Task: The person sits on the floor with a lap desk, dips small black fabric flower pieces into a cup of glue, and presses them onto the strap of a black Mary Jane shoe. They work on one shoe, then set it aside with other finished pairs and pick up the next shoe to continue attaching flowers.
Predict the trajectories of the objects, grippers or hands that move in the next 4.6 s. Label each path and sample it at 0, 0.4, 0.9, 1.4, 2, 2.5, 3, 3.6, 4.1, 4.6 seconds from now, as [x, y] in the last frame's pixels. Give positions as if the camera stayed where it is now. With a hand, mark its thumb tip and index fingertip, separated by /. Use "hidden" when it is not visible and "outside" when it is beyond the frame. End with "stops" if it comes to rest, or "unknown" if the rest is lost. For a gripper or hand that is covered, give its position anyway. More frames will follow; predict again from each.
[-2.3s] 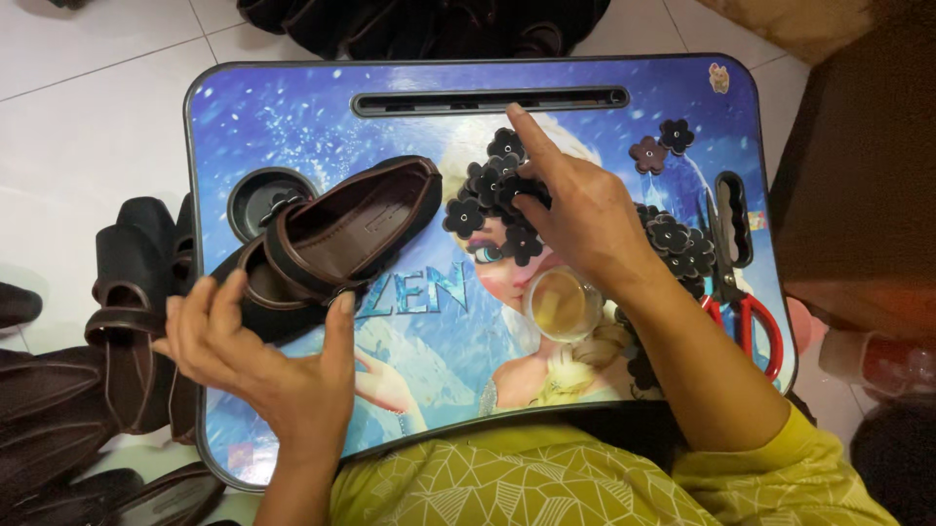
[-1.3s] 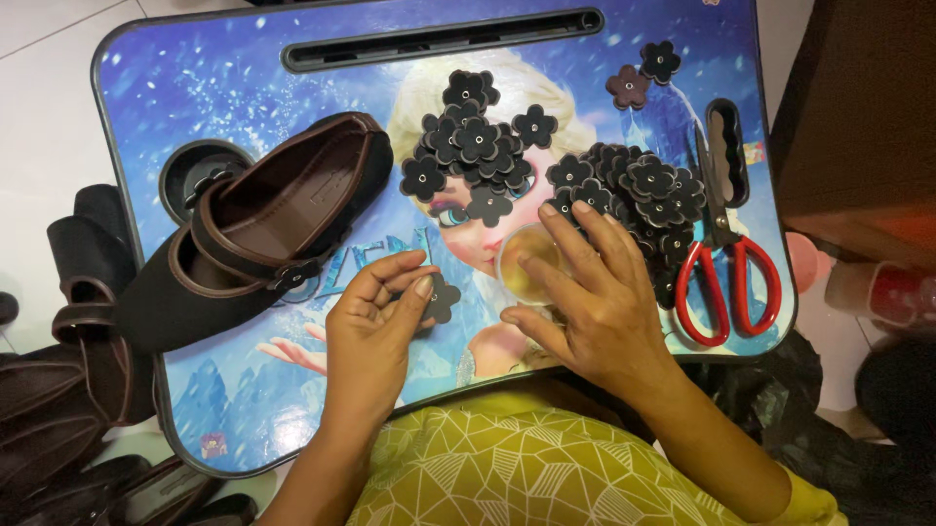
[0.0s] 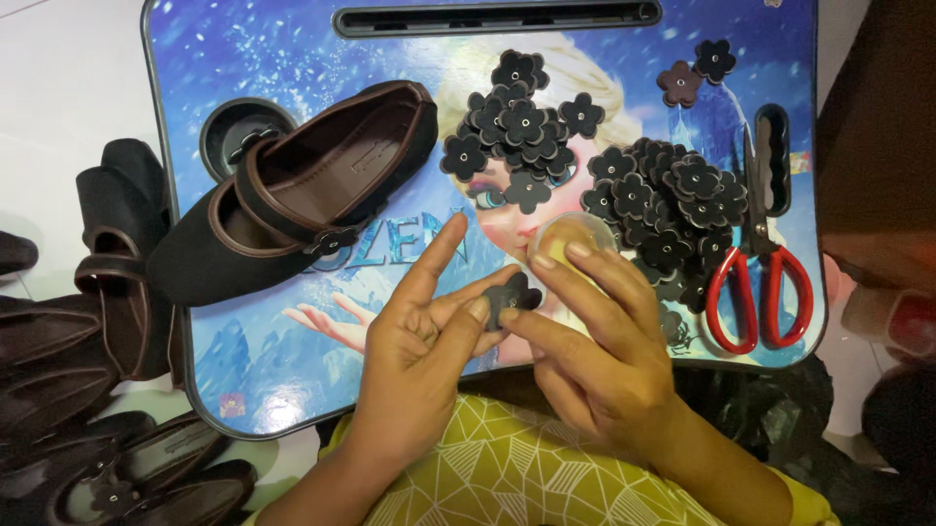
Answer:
black Mary Jane shoe with flowers: [292, 197] [292, 197] [292, 197] [292, 197] [292, 197] [274, 198] [301, 263] [292, 262] [296, 264] [295, 272]
black fabric flower: [510, 301] [500, 305] [494, 300] [475, 323] [364, 307] [312, 262] [262, 295] [253, 269] [257, 269] [275, 303]
left hand: [480, 305]/[459, 222] [473, 307]/[450, 224] [464, 304]/[446, 227] [436, 321]/[424, 243] [284, 306]/[271, 257] [169, 197]/[163, 150] [165, 245]/[189, 177] [219, 285]/[180, 155] [235, 282]/[181, 154] [251, 311]/[196, 184]
right hand: [543, 342]/[517, 316] [551, 330]/[528, 299] [534, 349]/[506, 316] [527, 308]/[503, 288] [396, 303]/[363, 213] [339, 260]/[305, 127] [273, 280]/[218, 170] [254, 255]/[182, 150] [256, 259]/[190, 152] [306, 282]/[262, 149]

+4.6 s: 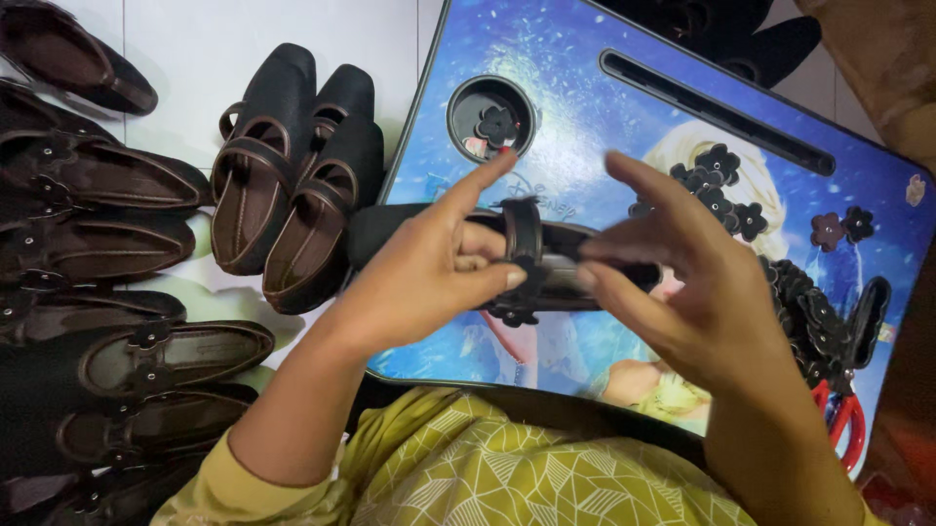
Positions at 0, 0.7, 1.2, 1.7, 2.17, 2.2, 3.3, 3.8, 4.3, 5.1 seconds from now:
black Mary Jane shoe with flowers: [512, 257] [501, 271] [541, 248] [536, 239] stops
black fabric flower: [524, 281] [508, 307] [523, 281] [530, 261] stops
black fabric flower: hidden hidden [743, 225] [701, 287] [664, 343] [661, 343] [710, 364] [703, 373] [693, 369] [661, 378]
left hand: [517, 281]/[509, 155] [510, 307]/[496, 213] [537, 287]/[505, 177] [639, 365]/[639, 319] [652, 350]/[657, 322] [650, 349]/[656, 321] [690, 365]/[693, 294] [685, 371]/[675, 287] [674, 365]/[655, 279] [624, 366]/[612, 272]
right hand: [586, 279]/[620, 163] [789, 271]/[875, 188] [729, 235]/[796, 144] [762, 359]/[863, 317] [700, 389]/[746, 354] [694, 386]/[739, 352] [745, 411]/[757, 380] [734, 408]/[741, 370] [722, 423]/[723, 383] [687, 375]/[738, 364]

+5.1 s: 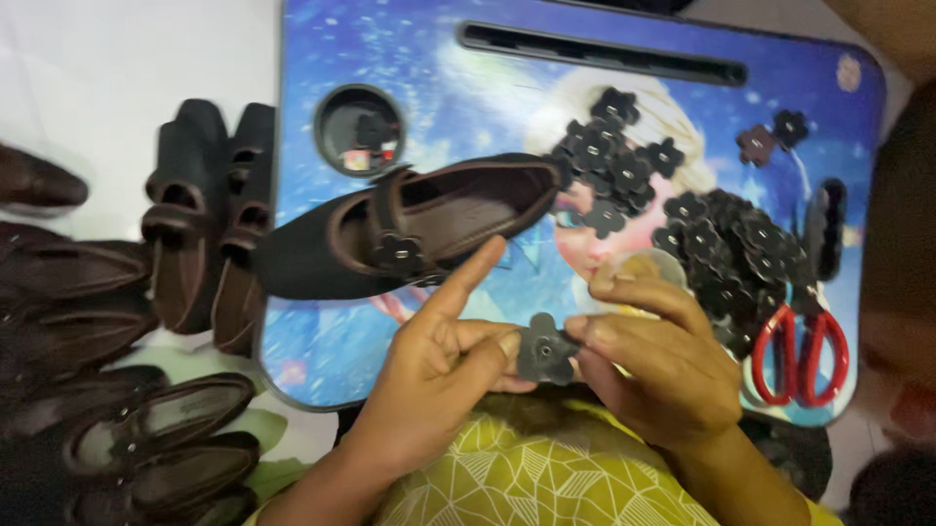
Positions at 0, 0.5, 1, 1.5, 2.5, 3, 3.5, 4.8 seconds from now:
black Mary Jane shoe with flowers: [412, 226] [423, 218] [419, 256] [422, 263] [420, 261] [422, 259] [449, 253] [441, 250]
black fabric flower: [398, 253] [406, 246] hidden hidden hidden hidden [458, 303] [458, 300]
black fabric flower: [546, 349] [494, 275] [454, 299] [448, 305] [442, 305] [441, 299] [443, 280] [440, 276]
left hand: [506, 346]/[493, 249] [354, 190]/[327, 163] [385, 277]/[377, 226] [427, 311]/[384, 236] [424, 303]/[382, 229] [427, 298]/[374, 227] [400, 233]/[370, 180] [415, 273]/[355, 157]
right hand: [578, 338]/[597, 322] [532, 282]/[550, 200] [487, 306]/[497, 220] [481, 314]/[496, 229] [467, 316]/[480, 236] [469, 324]/[493, 222] [479, 299]/[495, 188] [460, 280]/[494, 184]

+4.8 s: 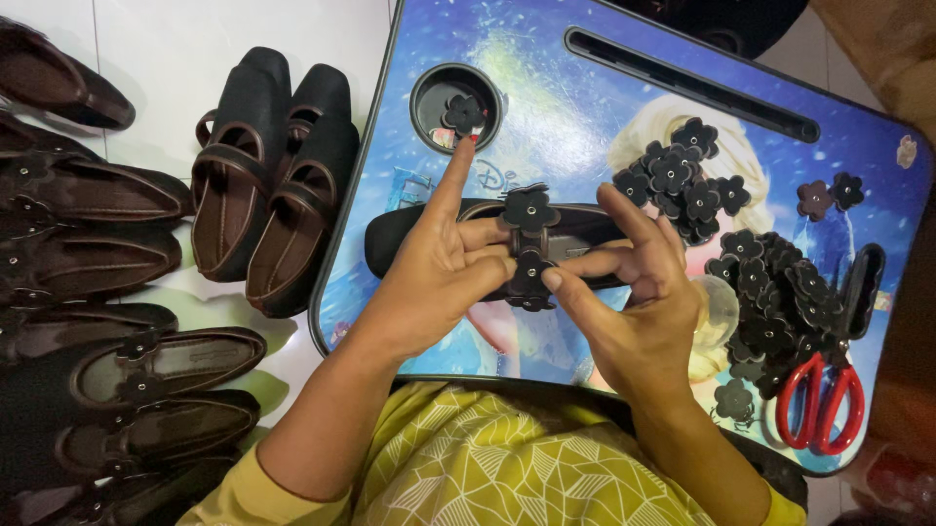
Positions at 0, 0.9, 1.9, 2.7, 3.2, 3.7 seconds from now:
left hand: [508, 264]/[464, 141] [521, 261]/[478, 138] [519, 285]/[461, 147] [527, 285]/[472, 146] [523, 286]/[471, 156] [529, 264]/[464, 142]
right hand: [548, 279]/[605, 193] [549, 267]/[605, 191] [544, 248]/[525, 208] [555, 232]/[539, 126] [562, 242]/[647, 121] [519, 304]/[584, 193]

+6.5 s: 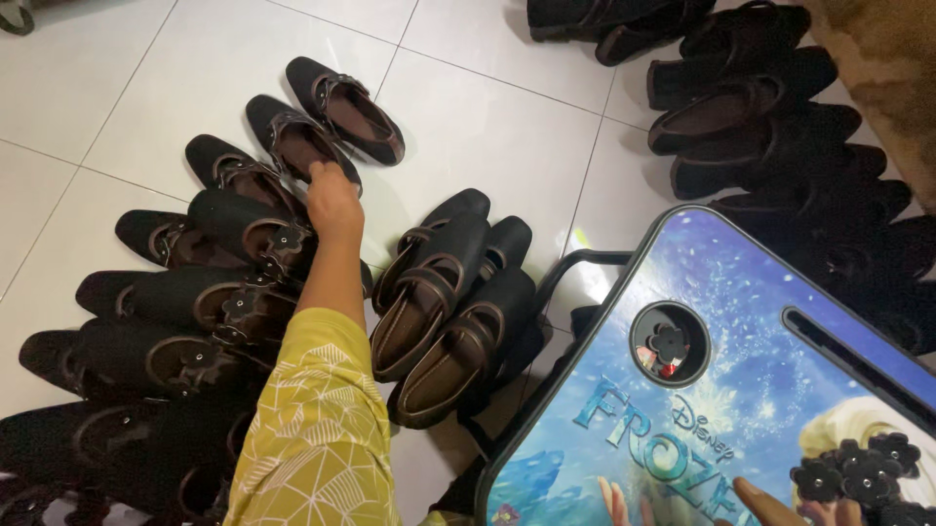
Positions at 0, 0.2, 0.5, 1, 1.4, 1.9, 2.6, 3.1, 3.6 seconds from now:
plain black Mary Jane shoe: [429, 295] [429, 295] [429, 295] [429, 295] [440, 273] [677, 268] [779, 428] stops
black fabric flower: hidden hidden hidden hidden hidden [813, 503] [813, 503] [822, 503] outside
left hand: [359, 175]/[339, 162] [338, 160]/[339, 159] [361, 175]/[351, 163] [403, 189]/[374, 165] [471, 309]/[448, 313] [665, 371]/[638, 371] outside outside outside
right hand: [729, 515]/[757, 483] [719, 512]/[743, 478] [718, 507]/[740, 473] [759, 525]/[785, 510] outside outside outside outside outside

